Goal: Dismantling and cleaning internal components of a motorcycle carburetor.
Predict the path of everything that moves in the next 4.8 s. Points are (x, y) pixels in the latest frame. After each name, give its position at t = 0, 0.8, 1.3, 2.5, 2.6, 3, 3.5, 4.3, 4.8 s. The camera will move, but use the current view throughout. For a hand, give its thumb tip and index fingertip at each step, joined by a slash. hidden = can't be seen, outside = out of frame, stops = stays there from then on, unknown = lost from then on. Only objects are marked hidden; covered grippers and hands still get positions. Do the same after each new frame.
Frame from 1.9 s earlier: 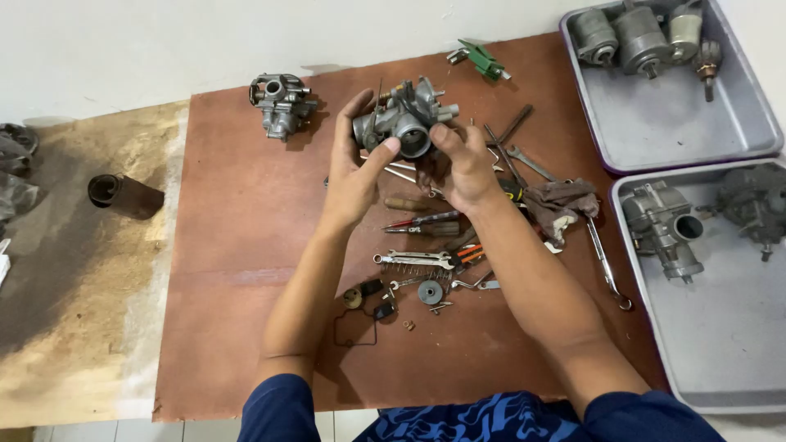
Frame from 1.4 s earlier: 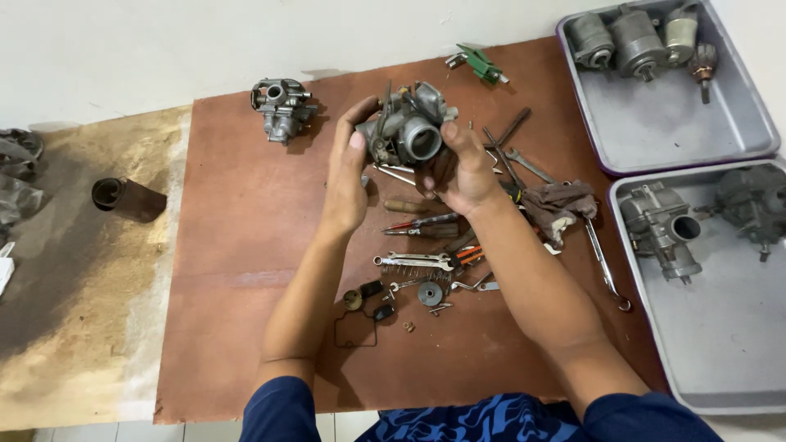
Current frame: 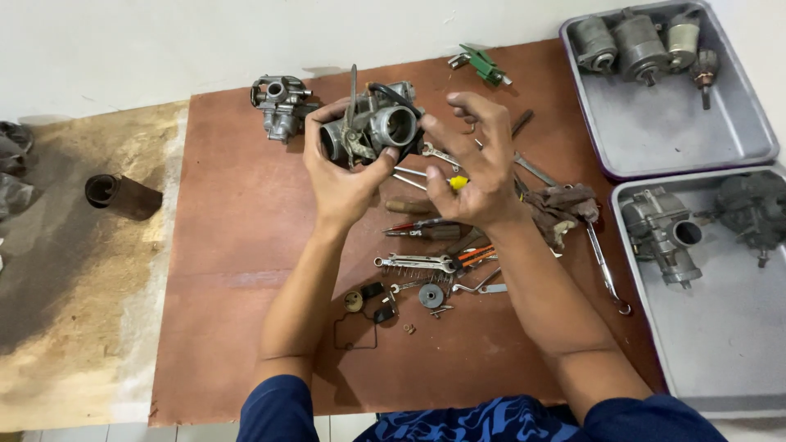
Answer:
grey carburetor body with choke lever: (371, 125) (376, 131) (377, 138) (342, 160) (355, 168) (371, 199) (384, 209) (387, 220) (379, 220)
orange-handled pliers: (473, 257) (473, 257) (473, 257) (473, 257) (473, 257) (473, 257) (473, 257) (473, 257) (456, 242)
left hand: (400, 149)/(350, 109) (407, 151)/(358, 111) (402, 165)/(357, 116) (365, 183)/(330, 144) (372, 190)/(343, 152) (378, 223)/(366, 180) (392, 236)/(377, 195) (391, 244)/(379, 206) (381, 245)/(367, 209)
right hand: (425, 163)/(421, 116) (408, 191)/(395, 138) (417, 182)/(409, 131) (462, 194)/(461, 173) (471, 204)/(471, 184) (490, 237)/(498, 220) (491, 223)/(499, 201) (474, 280)/(474, 261) (470, 280)/(473, 258)

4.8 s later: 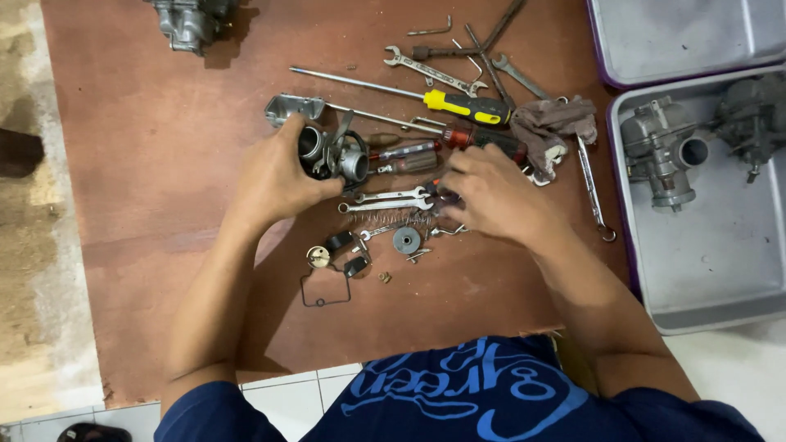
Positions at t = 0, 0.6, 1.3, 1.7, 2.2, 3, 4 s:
small dark piece of sandpaper: hidden hidden (420, 209) (436, 190) (392, 189) (395, 195) (397, 179)
orange-handled pliers: (440, 190) (510, 167) (468, 170) stops
silver combination wrench: (384, 205) (384, 205) (373, 216) stops
small silver wrench: (392, 195) (392, 193) (382, 208) (373, 207) stops
left hand: (341, 187)/(314, 138) (343, 188)/(316, 141) (346, 190)/(318, 144) (348, 190)/(318, 144) (348, 190)/(318, 144) (357, 190)/(316, 150) (359, 189)/(318, 147)
right hand: (449, 214)/(452, 189) (434, 213)/(432, 187) (437, 222)/(425, 203) (422, 197)/(417, 185) (374, 194)/(372, 175) (379, 198)/(365, 182) (384, 182)/(375, 170)

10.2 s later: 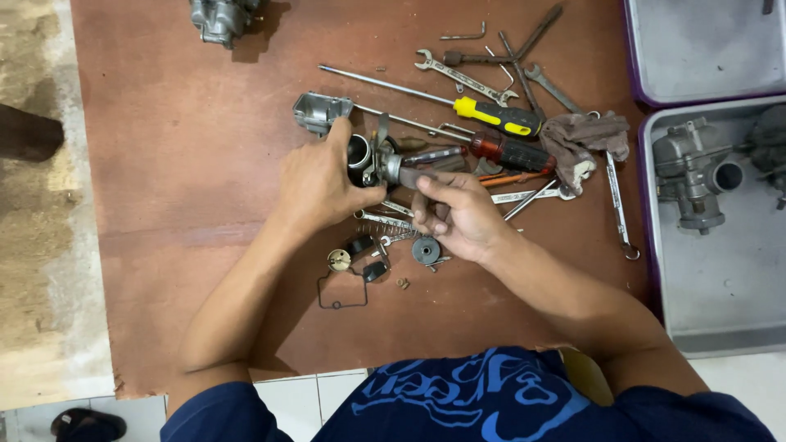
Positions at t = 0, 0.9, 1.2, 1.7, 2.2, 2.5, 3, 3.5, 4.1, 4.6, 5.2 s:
left hand: (384, 191)/(344, 151) (384, 191)/(344, 150) (383, 189)/(343, 152) (387, 191)/(346, 151) (384, 189)/(343, 151) (385, 184)/(345, 144) (388, 184)/(346, 142) (389, 187)/(351, 144) (389, 183)/(348, 140) stops
right hand: (424, 179)/(415, 186) (414, 198)/(395, 189) (422, 190)/(402, 179) (421, 189)/(402, 183) (414, 196)/(396, 187) (416, 192)/(396, 178) (416, 193)/(398, 181) (418, 175)/(402, 166) (414, 188)/(397, 181) (419, 177)/(400, 170) (417, 188)/(397, 176)

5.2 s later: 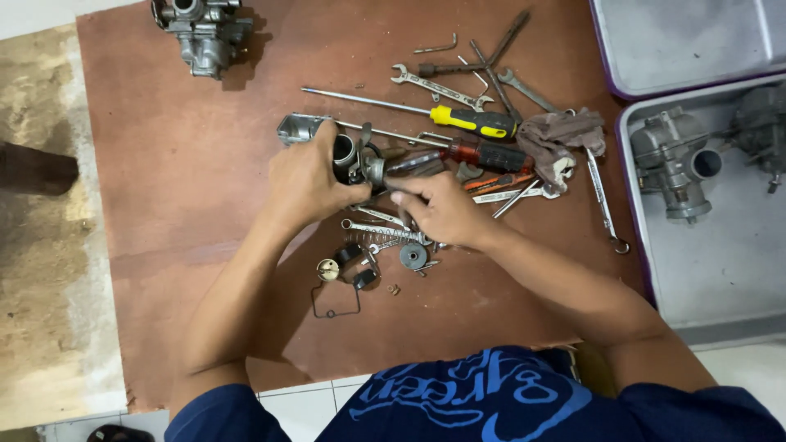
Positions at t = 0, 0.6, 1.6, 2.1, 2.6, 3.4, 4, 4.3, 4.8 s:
small dark piece of sandpaper: (398, 187) (393, 181) (394, 179) (393, 176) (392, 171) (405, 182) (403, 165) (398, 169) (401, 175)
right hand: (401, 198)/(381, 187) (404, 189)/(388, 184) (409, 189)/(398, 181) (400, 186)/(394, 180) (394, 184)/(389, 173) (396, 191)/(391, 187) (398, 161)/(400, 168) (393, 162)/(395, 166) (387, 189)/(380, 184)

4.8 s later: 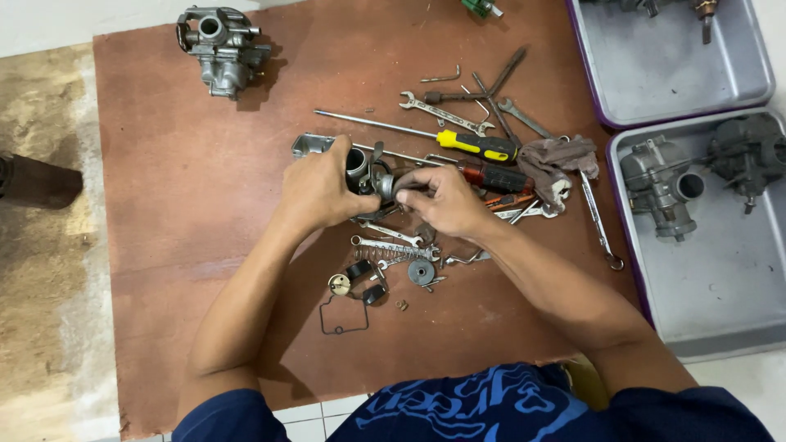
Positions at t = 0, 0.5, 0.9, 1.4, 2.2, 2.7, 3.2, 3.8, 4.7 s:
small dark piece of sandpaper: (410, 185) (403, 191) (410, 183) (415, 188) (410, 185) (396, 187) (398, 197) (405, 205) (402, 203)
right hand: (397, 199)/(390, 193) (402, 192)/(392, 194) (398, 190)/(394, 185) (406, 195)/(398, 190) (396, 188)/(392, 183) (398, 189)/(387, 183) (396, 214)/(384, 197) (403, 211)/(393, 206) (409, 215)/(396, 214)

